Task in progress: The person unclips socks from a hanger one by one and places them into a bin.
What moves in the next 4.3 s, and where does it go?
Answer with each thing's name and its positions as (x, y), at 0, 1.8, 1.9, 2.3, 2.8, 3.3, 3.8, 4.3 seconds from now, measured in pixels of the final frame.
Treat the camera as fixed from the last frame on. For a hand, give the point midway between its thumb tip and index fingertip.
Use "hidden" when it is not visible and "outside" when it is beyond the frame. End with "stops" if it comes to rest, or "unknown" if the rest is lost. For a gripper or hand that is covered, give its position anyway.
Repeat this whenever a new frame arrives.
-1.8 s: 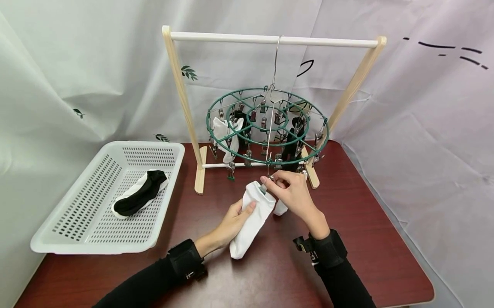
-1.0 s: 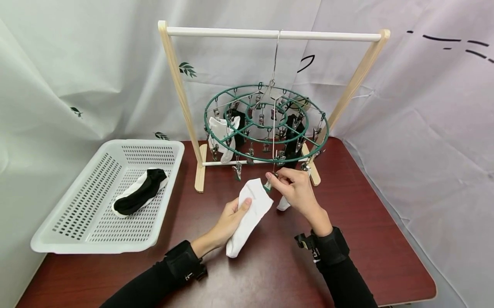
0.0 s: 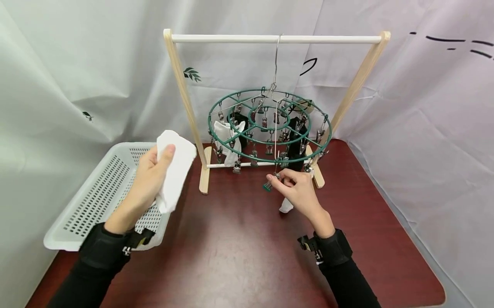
white sock: (174, 169) hidden (149, 187) stops
white sock: (286, 205) (286, 205) (286, 205) (286, 205) (286, 205) (286, 205) (279, 198) (267, 205)
right hand: (278, 185) (284, 184) (283, 185) (281, 183) (276, 183) (282, 185) (288, 176) (280, 179)

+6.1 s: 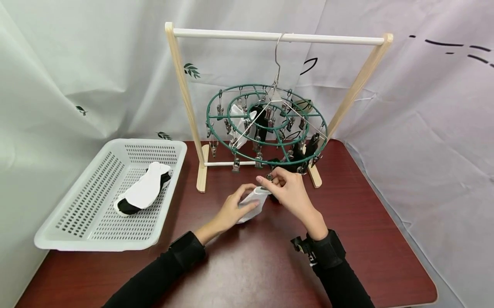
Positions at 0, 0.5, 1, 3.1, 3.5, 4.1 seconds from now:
white sock: (252, 204) (252, 203) (251, 203) hidden (153, 188) (146, 187)
right hand: (266, 183) (272, 187) (274, 185) stops

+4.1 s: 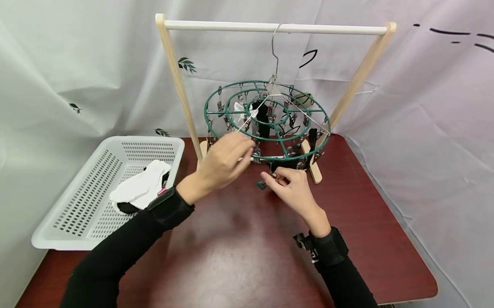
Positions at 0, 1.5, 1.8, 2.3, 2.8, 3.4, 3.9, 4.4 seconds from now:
black sock: (279, 166) (271, 180) (270, 184) (266, 190) (262, 188) (260, 187) (253, 197) (250, 194)
left hand: (251, 146) (239, 148) (250, 149) (248, 149) (248, 161) (256, 178) (258, 186) (249, 186)
right hand: (275, 183) (278, 153) (273, 157) (272, 160) stops

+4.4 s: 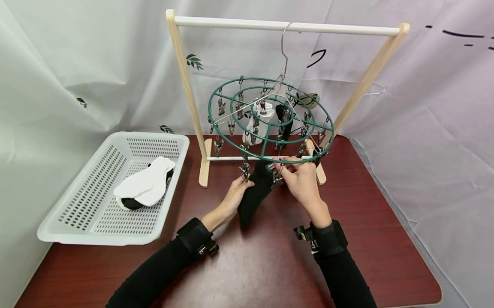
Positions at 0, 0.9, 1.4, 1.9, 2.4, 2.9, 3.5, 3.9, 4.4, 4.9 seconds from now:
black sock: (255, 194) (239, 204) (180, 174) (144, 174) (144, 181) (139, 191) stops
left hand: (254, 185) (241, 182) (183, 148) (150, 156) (148, 169) (152, 169) (230, 140) (267, 148) (257, 145) (248, 142)
right hand: (278, 161) (281, 161) (282, 162) (281, 164) (282, 164) (280, 163) (283, 168) (282, 168) (278, 163) (318, 164)

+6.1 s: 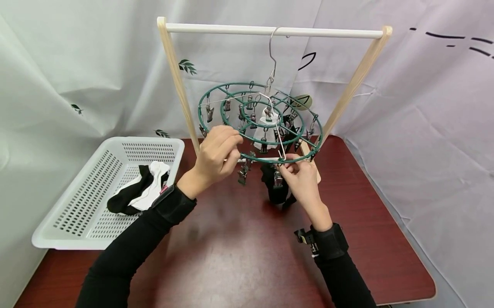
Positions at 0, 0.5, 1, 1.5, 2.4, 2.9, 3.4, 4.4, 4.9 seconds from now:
black sock: (276, 185) (267, 189) (271, 190) (271, 190) (257, 197) (256, 196) (240, 190) hidden hidden
left hand: (240, 142) (255, 157) (249, 156) (245, 185) (269, 181) (268, 181) (252, 178) unknown

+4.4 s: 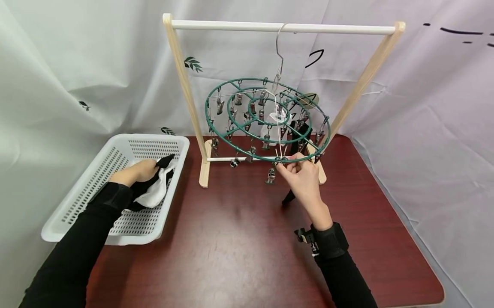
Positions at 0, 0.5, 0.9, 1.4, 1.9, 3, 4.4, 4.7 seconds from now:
black sock: (289, 197) (289, 197) (289, 197) (289, 197) (289, 197) (277, 192) (266, 203) (263, 199)
right hand: (284, 165) (286, 165) (282, 165) (282, 166) (281, 164) (286, 169) (273, 178) (270, 177)

